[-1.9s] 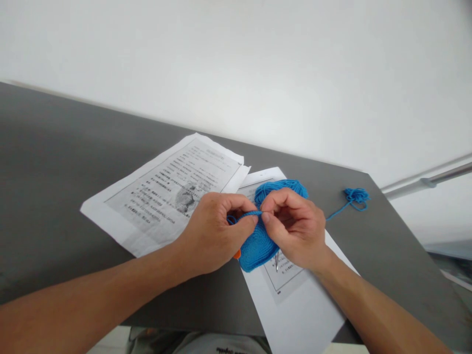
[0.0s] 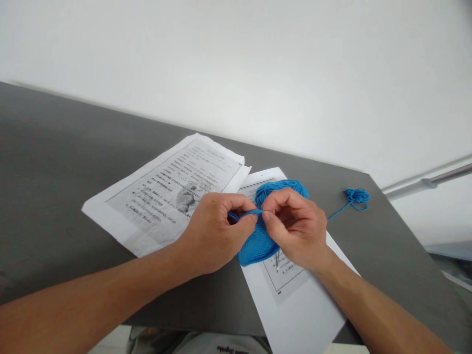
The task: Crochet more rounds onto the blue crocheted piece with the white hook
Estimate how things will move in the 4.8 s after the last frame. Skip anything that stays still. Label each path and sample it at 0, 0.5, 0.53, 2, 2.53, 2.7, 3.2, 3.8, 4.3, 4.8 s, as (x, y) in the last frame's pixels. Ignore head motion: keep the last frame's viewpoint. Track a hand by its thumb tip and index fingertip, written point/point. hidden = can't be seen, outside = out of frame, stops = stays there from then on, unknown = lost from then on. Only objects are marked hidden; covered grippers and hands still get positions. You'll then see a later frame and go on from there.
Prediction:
blue crocheted piece: (258, 240) (258, 241) (258, 241) (258, 242) (257, 241) (257, 241) (262, 230) (260, 230) (257, 230) (255, 229)
left hand: (253, 216)/(257, 229) (252, 217)/(257, 230) (252, 217)/(257, 231) (252, 219)/(256, 233) (254, 218)/(257, 230) (253, 218)/(256, 231) (257, 224)/(258, 228) (260, 206)/(260, 216) (259, 207)/(257, 218) (253, 205)/(255, 218)
right hand: (263, 213)/(266, 217) (263, 213)/(266, 217) (263, 213)/(266, 217) (262, 214)/(266, 218) (262, 214)/(264, 216) (261, 214)/(263, 215) (266, 209)/(268, 211) (267, 203)/(274, 206) (265, 205)/(272, 209) (264, 204)/(267, 208)

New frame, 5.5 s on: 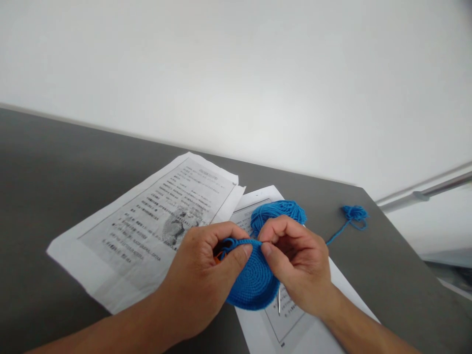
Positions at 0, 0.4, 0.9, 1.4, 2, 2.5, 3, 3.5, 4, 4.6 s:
blue crocheted piece: (254, 277) (253, 278) (254, 279) (253, 282) (255, 285) (257, 285) (258, 284) (257, 285) (257, 288) (258, 290)
left hand: (249, 246)/(250, 260) (251, 246)/(251, 262) (250, 248)/(253, 263) (251, 251)/(254, 265) (253, 253)/(256, 268) (253, 252)/(258, 267) (250, 253)/(253, 267) (250, 252)/(255, 267) stops
right hand: (261, 243)/(264, 248) (260, 244)/(262, 248) (258, 246)/(261, 251) (259, 249)/(263, 251) (258, 251)/(262, 254) (258, 251)/(261, 254) (263, 249)/(266, 254) (259, 250)/(262, 252) (260, 251)/(263, 255) (259, 253)/(262, 258)

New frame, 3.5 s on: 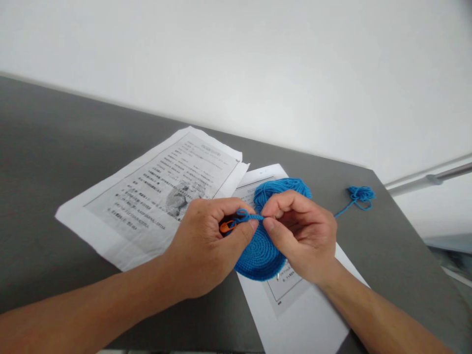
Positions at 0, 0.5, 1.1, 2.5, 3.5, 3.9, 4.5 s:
left hand: (253, 221)/(257, 236) (253, 223)/(257, 238) (254, 224)/(260, 238) (249, 205)/(250, 228) (246, 203)/(250, 220) (254, 213)/(256, 222) (251, 218)/(248, 223)

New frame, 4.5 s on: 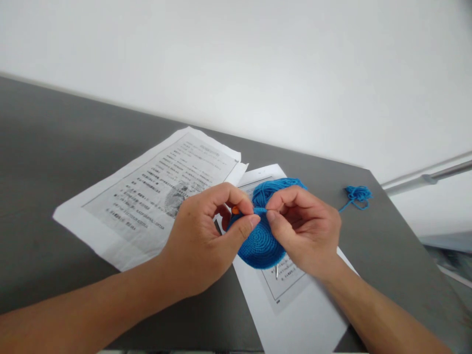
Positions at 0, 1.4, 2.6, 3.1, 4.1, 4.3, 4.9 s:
left hand: (251, 216)/(248, 221) (251, 214)/(259, 222) (248, 213)/(259, 224) (251, 215)/(259, 224) (252, 212)/(256, 222) (250, 208)/(252, 216) (251, 219)/(257, 216)

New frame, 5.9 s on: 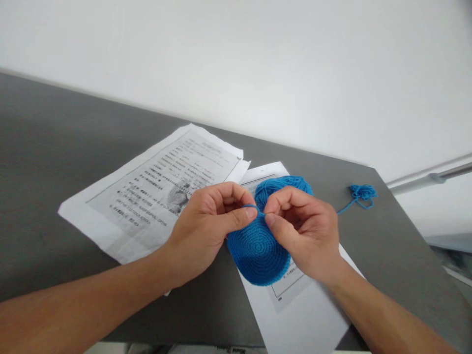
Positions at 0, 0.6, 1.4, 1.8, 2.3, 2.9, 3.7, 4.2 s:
blue crocheted piece: (258, 250) (258, 252) (258, 251) (258, 255) (258, 255) (258, 258) (258, 264) (257, 270)
left hand: (262, 211)/(252, 211) (267, 213)/(251, 212) (272, 210)/(252, 213) (272, 214)/(252, 216) (273, 214)/(252, 214) (269, 214)/(255, 211) (266, 205)/(252, 205) (254, 198)/(247, 180)
right hand: (264, 219)/(270, 222) (265, 219)/(271, 223) (262, 217)/(265, 218) (264, 220)/(268, 223) (261, 218)/(265, 220) (260, 222)/(266, 224) (257, 224)/(264, 227) (255, 231)/(261, 231)

